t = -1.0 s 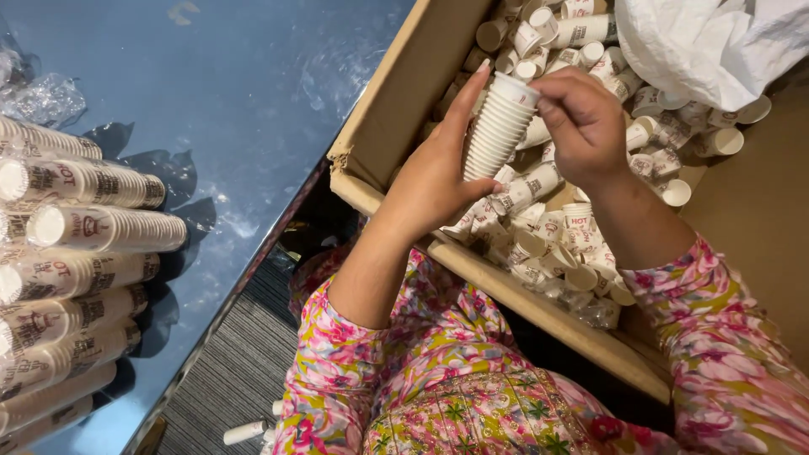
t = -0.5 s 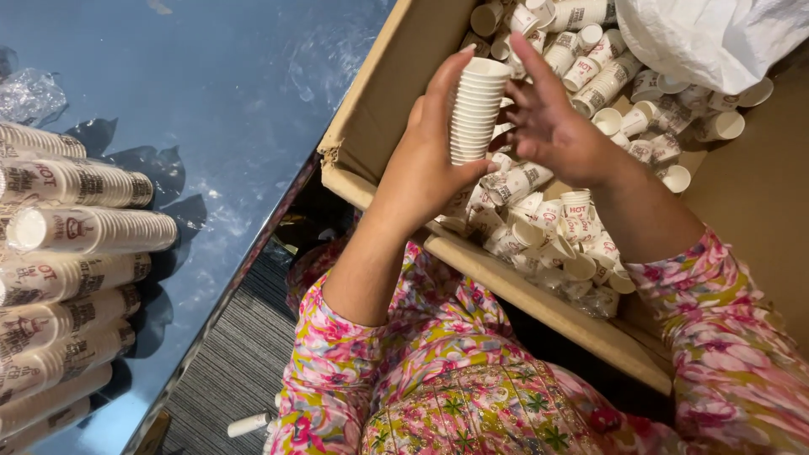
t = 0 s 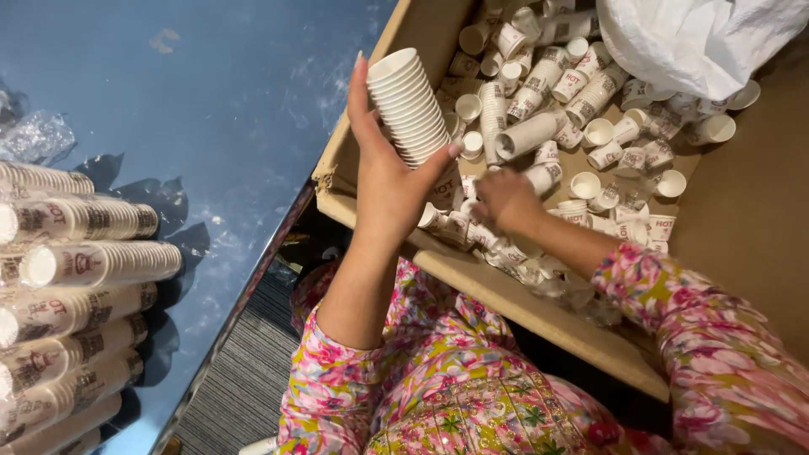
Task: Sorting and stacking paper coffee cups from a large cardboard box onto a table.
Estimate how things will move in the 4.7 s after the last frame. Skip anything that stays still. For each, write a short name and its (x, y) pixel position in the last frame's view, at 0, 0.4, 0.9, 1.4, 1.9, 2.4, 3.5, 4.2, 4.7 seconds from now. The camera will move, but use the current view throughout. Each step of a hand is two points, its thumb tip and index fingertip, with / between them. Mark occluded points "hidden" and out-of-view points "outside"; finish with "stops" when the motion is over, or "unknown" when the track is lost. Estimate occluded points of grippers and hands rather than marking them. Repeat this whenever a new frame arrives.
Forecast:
stack of white paper cups: (415, 124) (411, 111) (408, 120) (430, 105) (414, 105) (426, 109) (590, 52) (600, 86) (584, 53)
clear plastic sleeve: hidden hidden (635, 97) outside (484, 76) (468, 112) (445, 132) (456, 136) (466, 141)
left hand: (459, 148)/(355, 60) (449, 140)/(352, 53) (445, 145)/(354, 50) (463, 148)/(412, 58) (453, 148)/(409, 63) (454, 141)/(416, 68) (429, 123)/(410, 90) (440, 130)/(428, 129) (442, 137)/(443, 124)
right hand: (473, 205)/(479, 177) (471, 190)/(473, 162) (616, 127)/(623, 111) (589, 27)/outside (513, 95)/(531, 31) (441, 186)/(476, 60) (527, 141)/(758, 15) (532, 133)/(767, 107) (532, 112)/(716, 63)

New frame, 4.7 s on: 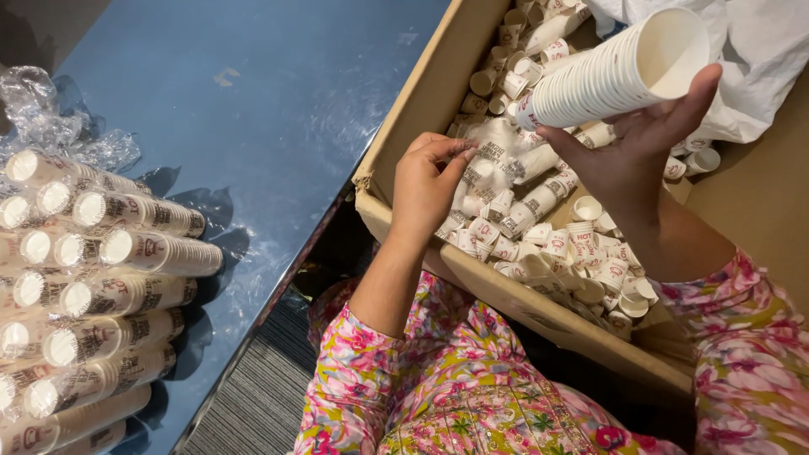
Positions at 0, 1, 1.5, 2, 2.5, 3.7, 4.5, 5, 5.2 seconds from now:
stack of white paper cups: (597, 82) (588, 95) (581, 91) (566, 104) (517, 140) (496, 185) stops
clear plastic sleeve: (490, 158) (494, 167) (497, 178) (491, 182) (482, 182) (494, 192) (497, 191) stops
left hand: (470, 154)/(470, 143) (474, 154)/(468, 154) (499, 176)/(486, 142) (501, 183)/(473, 119) (496, 181)/(462, 108) (507, 208)/(502, 155) (516, 213)/(503, 157) (494, 176)/(485, 158) (486, 171)/(481, 160)
right hand: (550, 135)/(705, 85) (544, 150)/(679, 95) (534, 164)/(699, 68) (524, 176)/(679, 75) (514, 174)/(584, 111) (517, 181)/(509, 125) (515, 165)/(514, 158) (523, 158)/(524, 152) (518, 163)/(519, 158)

